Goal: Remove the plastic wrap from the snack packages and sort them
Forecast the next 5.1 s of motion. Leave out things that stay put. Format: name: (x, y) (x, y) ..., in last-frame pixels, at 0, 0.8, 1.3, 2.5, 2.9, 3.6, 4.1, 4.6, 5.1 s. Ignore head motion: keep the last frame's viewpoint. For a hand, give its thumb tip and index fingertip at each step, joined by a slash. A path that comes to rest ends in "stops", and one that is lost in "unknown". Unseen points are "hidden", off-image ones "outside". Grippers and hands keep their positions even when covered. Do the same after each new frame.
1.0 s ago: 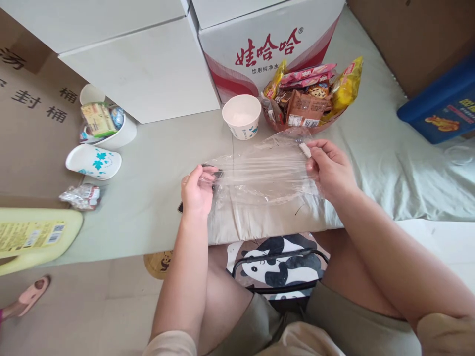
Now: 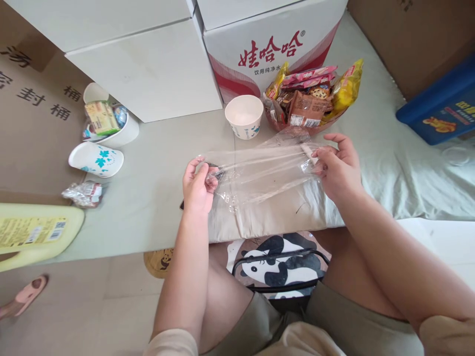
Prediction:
clear plastic wrap sheet: (263, 172) (271, 169) (271, 180) (267, 179) (266, 187) (262, 191) (264, 184) (267, 186) (264, 195)
left hand: (209, 160)/(203, 160) (235, 178)/(228, 167) (220, 174)/(218, 180) (264, 190)/(262, 181) (250, 176)/(246, 177) (255, 186)/(258, 187) (246, 177)/(237, 169) (258, 185)/(235, 154) (249, 177)/(249, 171)
right hand: (313, 151)/(325, 139) (311, 161)/(314, 147) (320, 172)/(332, 175) (275, 186)/(281, 190) (276, 187)/(279, 189) (275, 188)/(270, 193) (284, 178)/(281, 183) (281, 177)/(288, 156) (276, 187)/(272, 175)

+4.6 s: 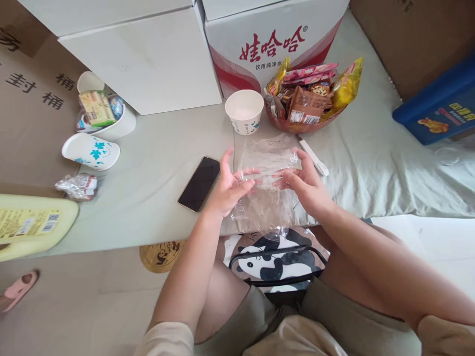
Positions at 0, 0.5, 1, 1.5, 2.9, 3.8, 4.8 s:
clear plastic wrap sheet: (266, 181) (262, 189) (264, 195) (259, 192) (269, 176) (271, 169) (262, 178)
left hand: (257, 179)/(235, 149) (248, 172)/(248, 166) (250, 182)/(249, 186) (253, 179)/(241, 160) (255, 184)/(256, 176) (253, 172)/(240, 167) (272, 178)/(263, 179)
right hand: (279, 172)/(287, 152) (275, 182)/(270, 170) (282, 179)/(280, 183) (271, 187)/(276, 159) (284, 174)/(279, 167) (293, 167)/(299, 173) (268, 172)/(268, 165)

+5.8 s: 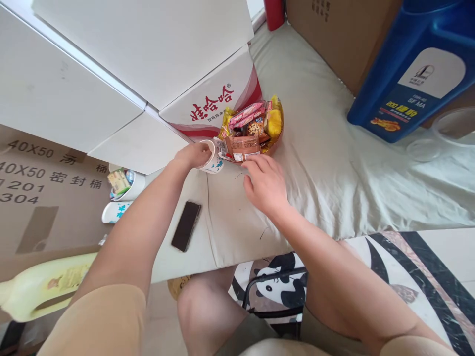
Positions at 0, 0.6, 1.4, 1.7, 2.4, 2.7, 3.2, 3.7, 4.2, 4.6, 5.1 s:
orange bowl of snacks: (249, 133) (269, 131) (303, 102) (304, 77) hidden hidden hidden hidden hidden hidden hidden
white rectangular paper tray: (132, 188) (132, 188) (132, 188) (132, 188) (132, 188) (132, 188) (138, 190) (162, 199) (176, 223) (220, 181) (223, 132)
bunch of plastic-wrapped snack packs: (120, 182) (120, 182) (120, 182) (120, 182) (120, 182) (120, 182) (120, 182) (155, 187) (190, 198) (218, 184) (249, 169)
left hand: (211, 150)/(210, 151) (261, 167)/(263, 160) (243, 211)/(247, 213) (230, 217)/(237, 218) (193, 225)/(198, 225) (170, 234)/(172, 236) (183, 240)/(187, 241) (178, 239)/(184, 239) (199, 244)/(205, 243) (200, 242)/(206, 243) (201, 241)/(208, 242)
right hand: (248, 177)/(240, 169) (271, 169)/(269, 170) (289, 158)/(295, 141) (291, 115)/(304, 100) (233, 155)/(243, 158) (177, 197)/(180, 193) (145, 201)/(136, 193) (164, 206)/(173, 204) (185, 236)/(195, 233) (242, 188)/(239, 193) (262, 140)/(235, 156)

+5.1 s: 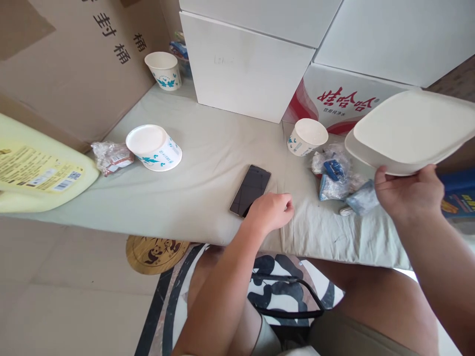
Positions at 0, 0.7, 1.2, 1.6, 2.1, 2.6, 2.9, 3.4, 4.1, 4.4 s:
white rectangular paper tray: (410, 132) (366, 104) (315, 101) (297, 139) stops
white utility knife: (347, 210) (347, 210) (347, 210) (347, 210) (347, 210) (347, 210) (347, 210) (359, 205) (344, 203) (334, 209)
light blue snack packet: (364, 198) (364, 198) (364, 198) (364, 198) (364, 198) (402, 192) (337, 195) (304, 181) (309, 187) (291, 174)
clear plastic wrap sheet: hidden hidden hidden hidden (362, 192) (396, 190) (336, 193) (308, 179) (318, 185) (302, 172)
left hand: (288, 210)/(290, 215) (287, 210)/(288, 216) (290, 209)/(291, 212) (288, 210)/(290, 215) (289, 209)/(290, 215) (316, 199)/(313, 204) (338, 184)/(326, 184) (306, 184)/(297, 175) (329, 191)/(303, 186) (311, 175)/(289, 170)
right hand: (438, 161)/(405, 157) (361, 131)/(352, 129) (322, 123)/(311, 128) (308, 160)/(306, 164) (372, 202)/(386, 181) (380, 197)/(396, 185) (328, 209)/(335, 185) (349, 208)/(347, 206) (347, 215)/(346, 206) (340, 218)/(332, 210)

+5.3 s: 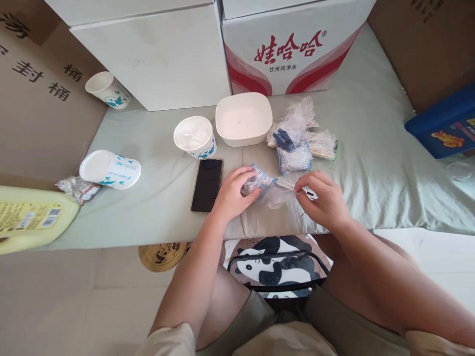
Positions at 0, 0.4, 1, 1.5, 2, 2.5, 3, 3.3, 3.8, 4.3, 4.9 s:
white utility knife: (295, 188) (309, 199) stops
light blue snack packet: (258, 182) (269, 187) (269, 189) (279, 195) (295, 153) (246, 116) stops
clear plastic wrap sheet: (269, 188) (275, 185) (256, 195) (239, 193) (238, 189) (214, 227) (247, 251) (274, 207) (275, 191) (276, 193) (273, 185)
left hand: (261, 191)/(261, 177) (230, 176)/(227, 165) (256, 184)/(248, 188) (219, 163)/(213, 174) (204, 171)/(200, 179) (225, 216)/(227, 209) (237, 204)/(236, 204) (240, 183)/(238, 174) (236, 162)/(228, 163) (244, 177)/(231, 159) (242, 180)/(230, 164)
right hand: (301, 189)/(296, 194) (329, 172)/(327, 167) (286, 200)/(276, 192) (278, 210)/(271, 197) (281, 162)/(290, 159) (262, 196)/(263, 157) (268, 203)/(279, 202) (307, 167)/(321, 167) (315, 165)/(326, 163) (332, 152)/(333, 154) (322, 164)/(323, 157)

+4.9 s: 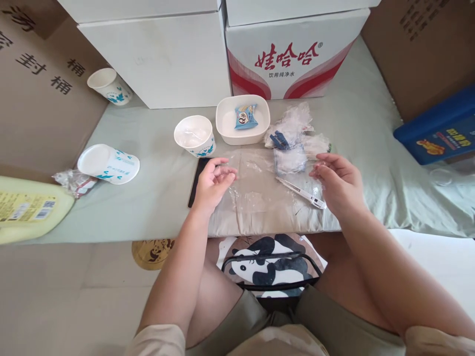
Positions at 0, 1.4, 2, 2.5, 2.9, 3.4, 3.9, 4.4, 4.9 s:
clear plastic wrap sheet: (269, 184) (278, 212) (270, 231) (265, 201) (269, 195) (264, 199) (262, 201) (260, 201) (259, 193)
left hand: (239, 178)/(229, 163) (231, 166)/(226, 177) (241, 169)/(243, 172) (235, 166)/(225, 151) (258, 185)/(251, 166) (257, 186)/(232, 154) (253, 191)/(258, 190) (253, 181)/(246, 190) (251, 183)/(247, 181)
right hand: (315, 165)/(317, 159) (307, 182)/(309, 199) (269, 207)/(267, 184) (276, 188)/(281, 177) (281, 181)/(288, 173) (278, 189)/(279, 178) (279, 184)/(281, 186) (273, 194)/(276, 176) (270, 191)/(274, 193)

